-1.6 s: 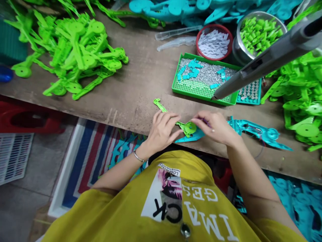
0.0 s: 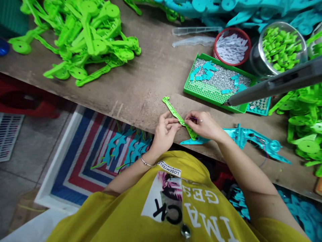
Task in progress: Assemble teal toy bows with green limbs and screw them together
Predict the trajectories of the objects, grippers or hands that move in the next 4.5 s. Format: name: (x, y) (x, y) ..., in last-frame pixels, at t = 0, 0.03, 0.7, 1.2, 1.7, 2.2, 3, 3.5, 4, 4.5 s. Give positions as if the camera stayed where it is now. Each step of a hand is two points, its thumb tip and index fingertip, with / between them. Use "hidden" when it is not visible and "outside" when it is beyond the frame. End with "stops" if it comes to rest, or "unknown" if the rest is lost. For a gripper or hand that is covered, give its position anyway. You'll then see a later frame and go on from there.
left hand: (178, 124)/(171, 113) (178, 124)/(171, 113) (186, 126)/(179, 118) (189, 125)/(179, 120) (187, 123)/(180, 119) (187, 125)/(180, 119) (187, 125)/(180, 119) (186, 131)/(179, 117) (179, 122)/(173, 111) (182, 117)/(174, 112)
right hand: (186, 121)/(186, 123) (186, 121)/(186, 123) (186, 124)/(186, 125) (190, 126)/(188, 125) (189, 125)/(186, 123) (189, 125)/(185, 123) (186, 134)/(183, 124) (177, 127)/(172, 128) (181, 116)/(178, 117) (182, 117)/(173, 112)

